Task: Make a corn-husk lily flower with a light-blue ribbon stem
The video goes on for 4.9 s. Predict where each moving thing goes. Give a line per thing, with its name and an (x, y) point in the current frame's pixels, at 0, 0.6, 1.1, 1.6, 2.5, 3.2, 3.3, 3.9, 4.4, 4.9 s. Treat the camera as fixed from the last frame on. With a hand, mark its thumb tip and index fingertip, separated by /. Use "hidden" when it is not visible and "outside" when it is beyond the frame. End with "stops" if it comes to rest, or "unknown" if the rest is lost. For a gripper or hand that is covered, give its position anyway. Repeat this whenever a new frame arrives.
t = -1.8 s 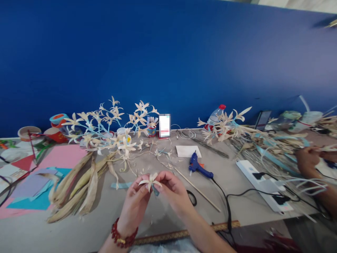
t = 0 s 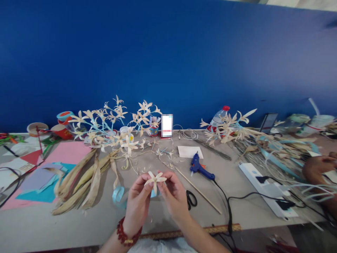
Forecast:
corn-husk lily flower: (155, 180) (154, 181) (153, 177) (152, 176) (150, 178) (147, 181) stops
light-blue ribbon: (118, 195) (113, 204) (112, 204) (114, 202) (116, 201) stops
right hand: (160, 181)/(161, 183) (161, 184)/(160, 184) (159, 182)/(159, 179) (158, 180)/(158, 180) (158, 180)/(157, 180) (156, 183)/(155, 186) (156, 184)/(155, 186) (158, 187)/(155, 188) (157, 187)/(153, 186) (158, 184)/(156, 187)

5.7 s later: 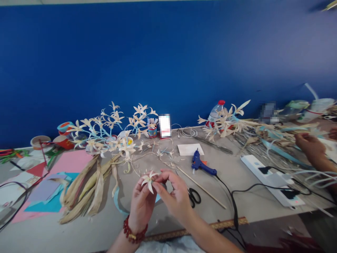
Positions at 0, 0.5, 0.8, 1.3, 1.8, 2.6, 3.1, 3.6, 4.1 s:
corn-husk lily flower: (150, 180) (150, 180) (148, 180) (149, 180) (150, 181) (150, 181) (150, 178) (154, 174) (157, 174)
light-blue ribbon: (118, 207) (120, 208) (153, 209) (153, 215) (151, 222) (154, 227) (152, 227) (152, 228) (151, 225)
left hand: (149, 184)/(148, 178) (150, 184)/(148, 178) (149, 183)/(148, 175) (149, 184)/(150, 180) (150, 183)/(151, 179) (151, 184)/(152, 182) (148, 183)/(148, 177) (147, 185)/(151, 193) (150, 185)/(151, 183)
right hand: (157, 183)/(157, 185) (157, 183)/(156, 184) (156, 186)/(154, 183) (156, 184)/(155, 184) (155, 185)/(155, 183) (156, 185)/(162, 188) (156, 181)/(158, 184) (160, 177)/(163, 180) (161, 178)/(162, 180)

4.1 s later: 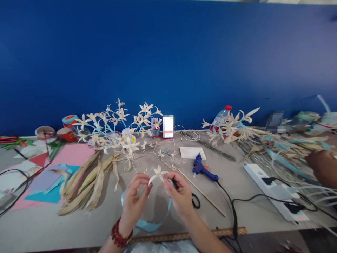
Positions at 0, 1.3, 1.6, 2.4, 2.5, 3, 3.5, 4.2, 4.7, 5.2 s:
corn-husk lily flower: (159, 175) (154, 177) (153, 180) (153, 182) (152, 181) (151, 181) (150, 184) (149, 179) (151, 179) (151, 176)
light-blue ribbon: (151, 227) (154, 227) (154, 225) (155, 231) (155, 230) (155, 231) (158, 235) (156, 231) (157, 231) (157, 228)
left hand: (151, 186)/(152, 183) (155, 183)/(151, 175) (155, 183)/(153, 176) (155, 185)/(154, 180) (155, 185)/(153, 177) (153, 185)/(154, 177) (154, 187)/(154, 185) (153, 183)/(152, 178) stops
right hand: (163, 180)/(163, 181) (160, 182)/(160, 184) (160, 184)/(159, 188) (159, 185)/(162, 187) (158, 185)/(161, 186) (159, 185)/(161, 187) (156, 188)/(159, 190) (156, 184)/(159, 187) stops

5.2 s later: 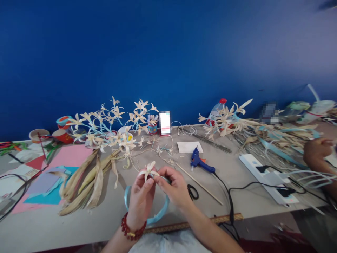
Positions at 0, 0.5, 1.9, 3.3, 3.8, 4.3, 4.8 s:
corn-husk lily flower: (149, 171) (147, 172) (149, 173) (148, 177) (149, 178) (151, 178) (153, 180)
light-blue ribbon: (156, 219) (154, 220) (157, 220) (158, 214) (160, 214) (160, 210) (161, 209)
left hand: (151, 178)/(149, 172) (149, 176)/(148, 172) (152, 177)/(150, 173) (151, 180)/(150, 181) (152, 181)/(150, 184) (155, 183)/(153, 183) (158, 185)/(155, 178)
right hand: (155, 177)/(158, 181) (155, 176)/(157, 179) (155, 178)/(159, 183) (156, 183)/(158, 185) (157, 184)/(158, 186) (161, 183)/(160, 185) (162, 181)/(162, 183)

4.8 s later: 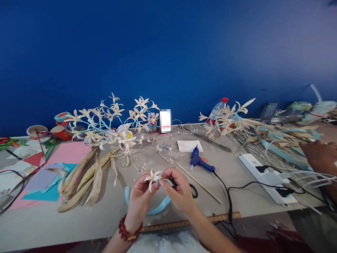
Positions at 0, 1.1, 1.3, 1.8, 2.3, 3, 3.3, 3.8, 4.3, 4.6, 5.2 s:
corn-husk lily flower: (153, 179) (151, 174) (151, 174) (152, 173) (150, 174) (150, 177) (150, 177) (151, 179) (150, 178) (150, 174) (153, 159)
light-blue ribbon: (161, 207) (163, 210) (164, 212) (164, 213) (161, 211) (160, 199) (161, 199) (162, 199) (161, 198) (162, 198) (159, 186)
left hand: (157, 183)/(155, 177) (155, 179)/(154, 178) (154, 179)/(154, 179) (154, 178)/(153, 176) (153, 178)/(151, 175) (153, 182)/(151, 178) (153, 181)/(152, 178) (154, 181)/(155, 181) (153, 179)/(153, 179) (152, 176)/(152, 177) (157, 163)/(155, 161)
right hand: (162, 180)/(162, 182) (158, 184)/(161, 187) (157, 183)/(162, 186) (157, 181)/(161, 185) (159, 184)/(159, 184) (163, 184)/(160, 186) (161, 181)/(161, 183) (161, 181)/(164, 183) (161, 182)/(162, 183) (159, 178)/(163, 179) (161, 166)/(160, 167)

